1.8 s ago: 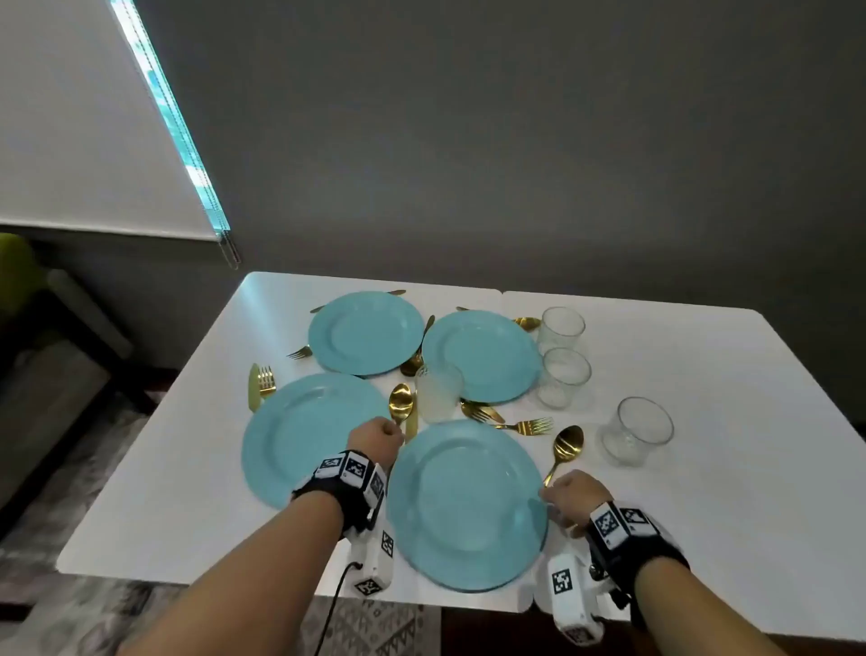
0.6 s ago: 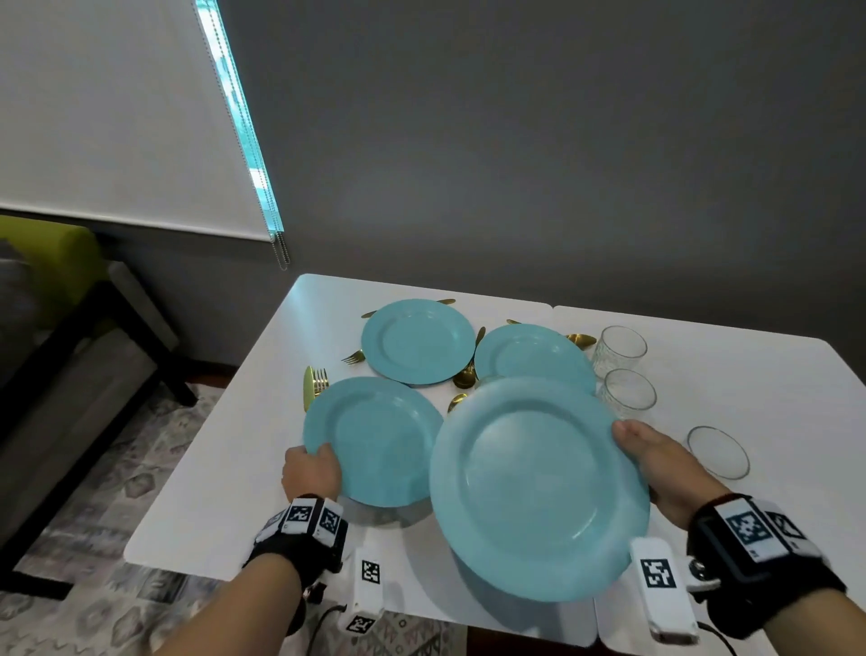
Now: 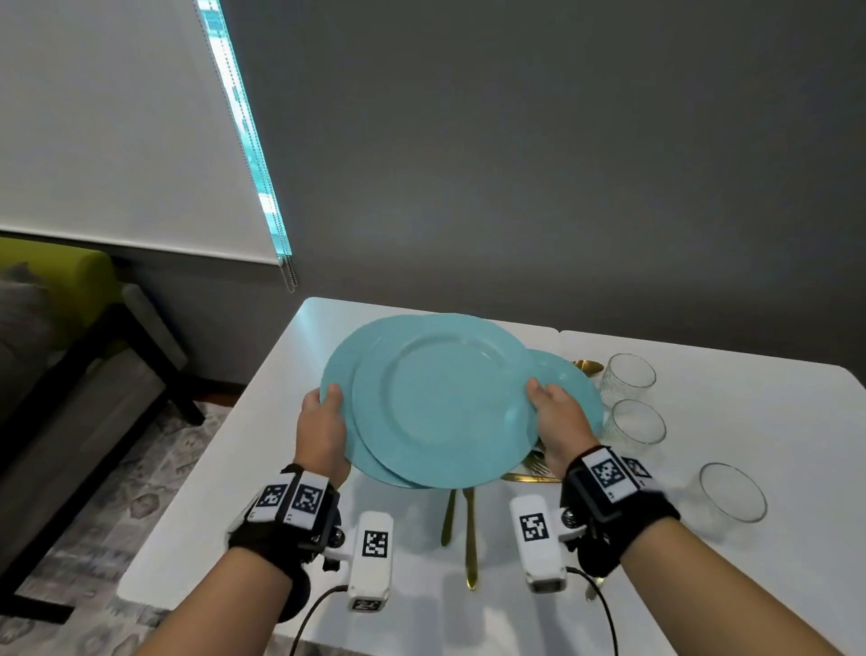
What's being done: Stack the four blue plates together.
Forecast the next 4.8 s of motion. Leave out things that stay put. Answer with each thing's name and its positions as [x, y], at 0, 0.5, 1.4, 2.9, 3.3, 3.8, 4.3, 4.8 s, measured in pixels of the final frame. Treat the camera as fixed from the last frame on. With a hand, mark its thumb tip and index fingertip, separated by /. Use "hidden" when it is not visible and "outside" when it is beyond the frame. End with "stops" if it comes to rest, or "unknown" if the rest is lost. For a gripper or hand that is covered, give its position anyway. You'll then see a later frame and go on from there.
blue plate: [444, 402] [455, 345] [412, 335] [546, 347] [564, 350] [533, 358] hidden hidden
blue plate: [566, 385] [557, 391] [577, 308] hidden hidden hidden hidden hidden
blue plate: hidden hidden hidden [420, 362] [417, 354] [448, 311] [456, 370] [338, 369]
left hand: [334, 384]/[342, 384] [409, 337]/[400, 334] [348, 321]/[351, 327] [393, 390]/[373, 403] [382, 363]/[379, 371] [379, 316]/[377, 316] [381, 351]/[375, 340] [287, 385]/[273, 351]
right hand: [528, 376]/[513, 389] [559, 418]/[563, 427] [620, 338]/[608, 336] [605, 345]/[601, 341] [630, 345]/[626, 341] [596, 336]/[588, 335] [546, 339]/[522, 357] [421, 317]/[398, 330]

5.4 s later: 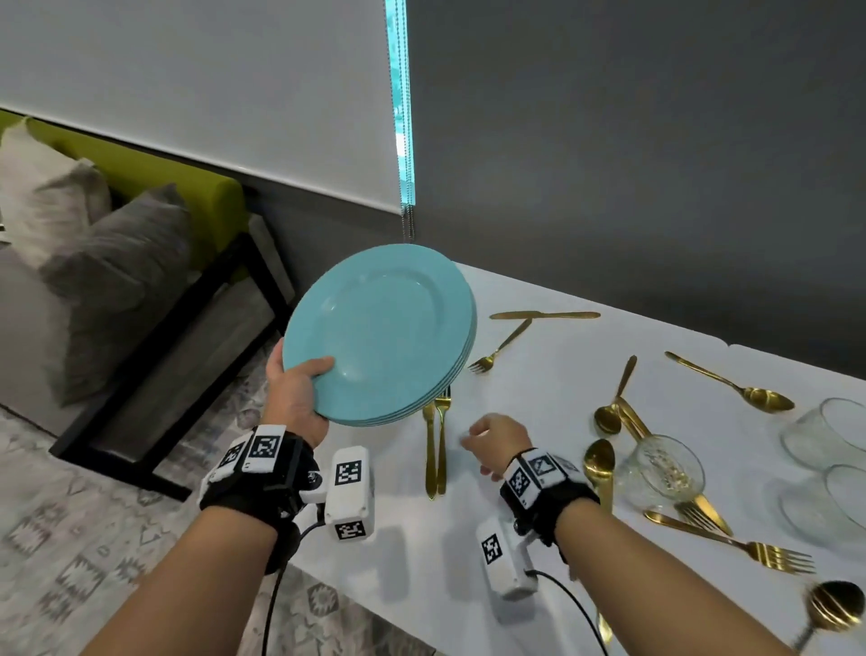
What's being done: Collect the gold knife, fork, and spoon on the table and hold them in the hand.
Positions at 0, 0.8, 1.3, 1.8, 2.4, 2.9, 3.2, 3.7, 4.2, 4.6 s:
blue plate: [380, 333] [361, 374] [385, 449] [397, 474] [381, 461] stops
bunch of gold cutlery: [436, 441] [445, 420] [521, 430] [529, 458] [536, 468] [548, 461] [538, 461] [534, 453] [546, 464] [552, 462]
gold spoon: [599, 471] [599, 471] [599, 471] [599, 471] [599, 471] [599, 471] [590, 497] [562, 450] [527, 450] [533, 448]
left hand: [333, 364]/[297, 332] [315, 400]/[278, 368] [338, 458]/[308, 418] [352, 474]/[327, 461] [530, 461]/[542, 478] [524, 476]/[541, 471] [516, 470]/[528, 468] [525, 462]/[532, 461] [530, 461]/[538, 472] [528, 463]/[541, 468]
right hand: [462, 437]/[468, 439] [463, 438]/[466, 446] [521, 450]/[529, 463] [524, 459]/[532, 470] [520, 469]/[525, 480] [577, 494]/[583, 513] [574, 513]/[587, 527] [552, 467]/[561, 484] [553, 496]/[570, 511] [609, 542]/[619, 552]

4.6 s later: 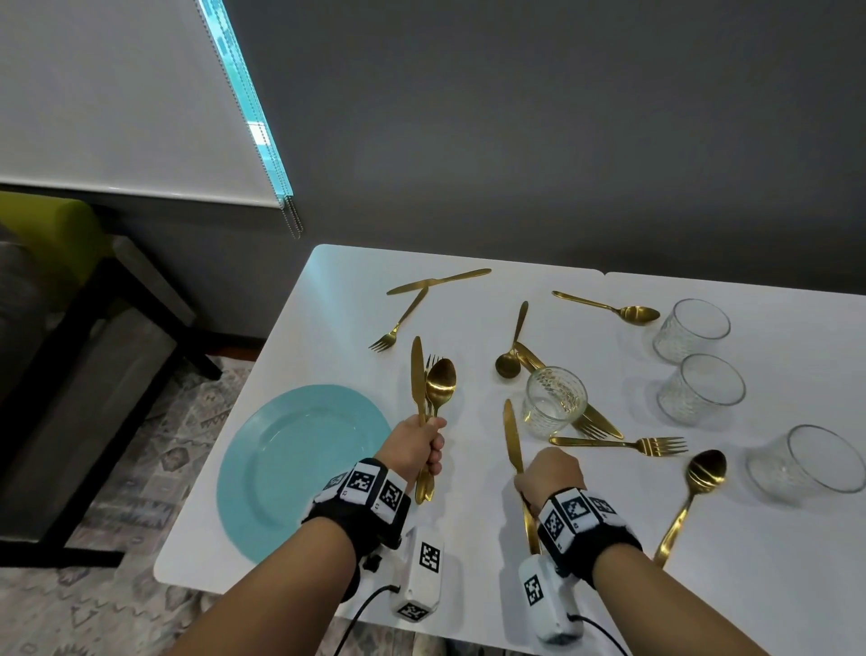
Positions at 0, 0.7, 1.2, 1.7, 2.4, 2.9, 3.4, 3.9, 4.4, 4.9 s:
bunch of gold cutlery: [429, 415] [419, 405] [372, 369] [336, 321] [358, 303] [346, 302] [352, 309] [380, 333] [446, 404] [483, 409]
gold knife: [520, 471] [427, 405] hidden hidden hidden hidden hidden hidden hidden hidden
gold fork: [401, 319] [401, 319] [401, 319] [403, 325] [370, 311] hidden hidden hidden hidden hidden
gold knife: [438, 280] [438, 280] [438, 280] [438, 280] [438, 280] [438, 278] [426, 300] [398, 334] hidden hidden
left hand: [433, 423]/[446, 425] [421, 416]/[444, 422] [379, 386]/[391, 375] [345, 333]/[355, 322] [363, 307]/[375, 306] [356, 304]/[365, 304] [359, 317]/[369, 313] [375, 318]/[406, 345] [448, 399]/[473, 412] [497, 416]/[504, 420]
right hand: [521, 475]/[532, 482] [433, 402]/[431, 406] [415, 343]/[419, 351] [417, 312]/[409, 318] [372, 315]/[375, 323] [449, 276]/[446, 277] [439, 305]/[443, 312] [400, 341]/[401, 343] [446, 425]/[450, 422] [680, 497]/[686, 518]

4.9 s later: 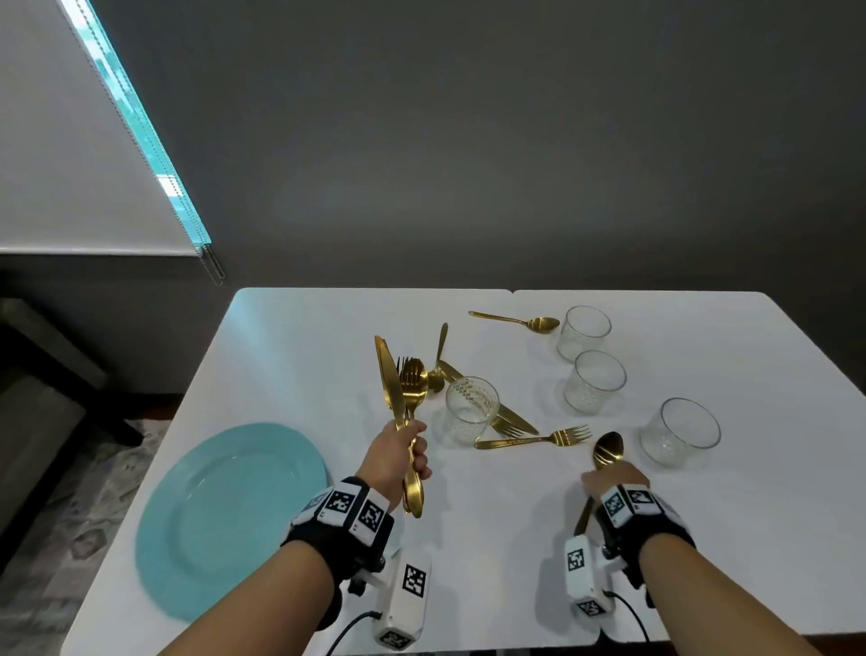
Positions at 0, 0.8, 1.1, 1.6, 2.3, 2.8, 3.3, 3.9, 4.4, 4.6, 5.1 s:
bunch of gold cutlery: [405, 421] [439, 412] [449, 418] [352, 434] [377, 413] [456, 386] [404, 347] [382, 356] [376, 353] [358, 341] [390, 366]
gold spoon: [599, 477] [583, 471] [480, 418] hidden hidden hidden hidden hidden hidden hidden hidden
gold fork: [536, 440] [536, 440] [536, 440] [441, 459] [516, 475] [469, 401] hidden hidden hidden hidden hidden
gold fork: [484, 413] [484, 413] [484, 413] [484, 413] [484, 413] [484, 413] [484, 413] [480, 400] [476, 335] [462, 326] [405, 346]
left hand: [418, 425]/[425, 428] [447, 416]/[456, 420] [463, 416]/[477, 422] [360, 430]/[372, 439] [390, 412]/[394, 419] [463, 380]/[482, 390] [412, 344]/[419, 348] [394, 355]/[401, 356] [388, 348]/[396, 353] [367, 342]/[375, 347] [398, 360]/[413, 368]
right hand: [586, 476]/[593, 493] [577, 465]/[583, 481] [469, 416]/[478, 423] [417, 450]/[433, 470] [509, 472]/[508, 490] [463, 399]/[481, 405] [479, 331]/[488, 335] [474, 387]/[472, 392] [467, 341]/[471, 340] [460, 318]/[456, 329] [402, 353]/[395, 358]

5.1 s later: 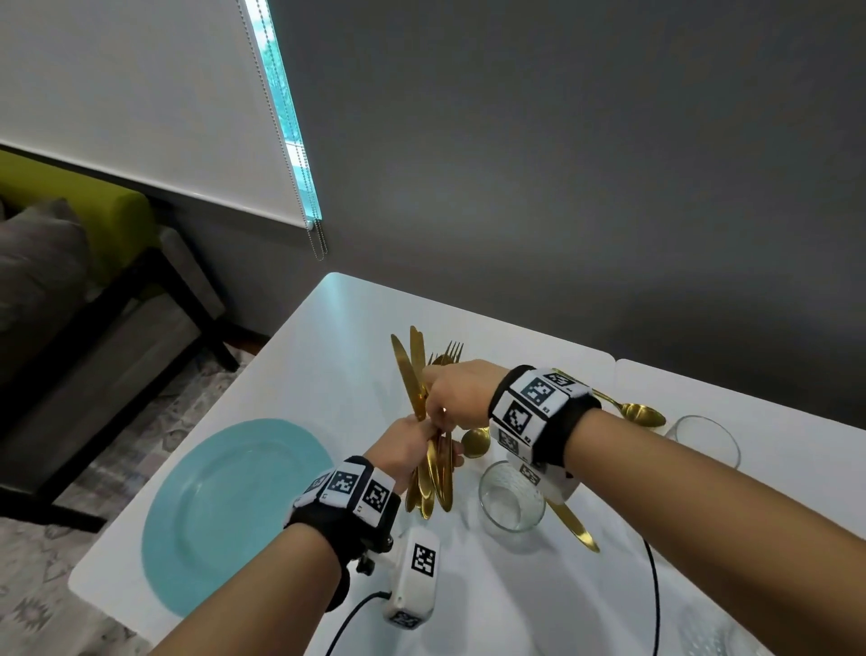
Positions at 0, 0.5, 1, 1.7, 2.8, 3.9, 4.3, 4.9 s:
bunch of gold cutlery: [428, 422] [427, 408] [417, 396] [420, 385] [435, 397] [409, 409] [431, 400] [425, 399]
gold spoon: [479, 436] [479, 436] [489, 422] [503, 367] [438, 392] hidden hidden hidden
gold knife: [552, 498] [552, 498] [552, 498] [552, 498] [552, 498] [530, 414] [484, 373] [425, 399]
left hand: [438, 418]/[452, 434] [431, 379]/[451, 412] [434, 395]/[432, 404] [427, 389]/[435, 389] [449, 392]/[449, 408] [426, 408]/[424, 420] [434, 358]/[451, 408] [436, 398]/[448, 416]
right hand: [443, 417]/[435, 416] [435, 395]/[435, 391] [514, 390]/[499, 392] [538, 360]/[531, 366] [527, 448]/[541, 441] [517, 417]/[523, 411] [483, 371]/[493, 387] [447, 439]/[431, 439]

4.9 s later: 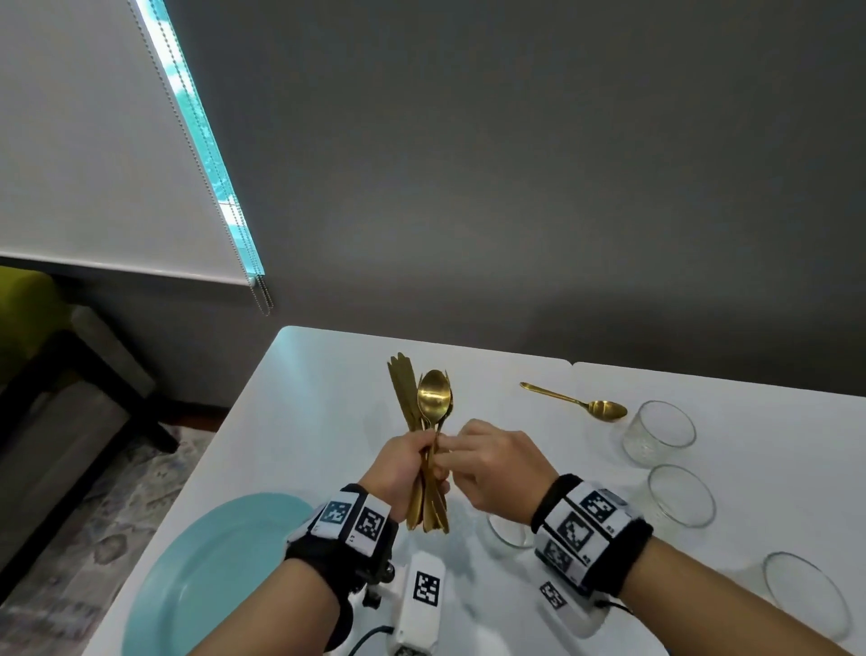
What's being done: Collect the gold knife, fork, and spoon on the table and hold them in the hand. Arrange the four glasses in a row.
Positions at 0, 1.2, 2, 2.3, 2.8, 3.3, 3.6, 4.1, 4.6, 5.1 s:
bunch of gold cutlery: [424, 437] [422, 425] [397, 578] [397, 598] [387, 594] [388, 596] [385, 596] [390, 590] [380, 567] [380, 567]
gold spoon: [579, 402] [572, 382] [407, 595] hidden hidden hidden hidden hidden hidden hidden
left hand: [432, 434]/[448, 449] [436, 418]/[440, 423] [401, 571]/[416, 590] [403, 602]/[417, 616] [375, 613]/[367, 599] [364, 622]/[363, 624] [400, 641]/[365, 614] [424, 589]/[375, 545] [532, 571]/[464, 495] [532, 553]/[495, 492]
right hand: [454, 471]/[439, 475] [567, 387]/[569, 392] [403, 594]/[408, 607] [405, 626]/[403, 633] [393, 627]/[398, 614] [380, 624]/[395, 627] [384, 612]/[392, 640] [427, 604]/[436, 626] [618, 546]/[674, 545] [628, 514]/[687, 513]

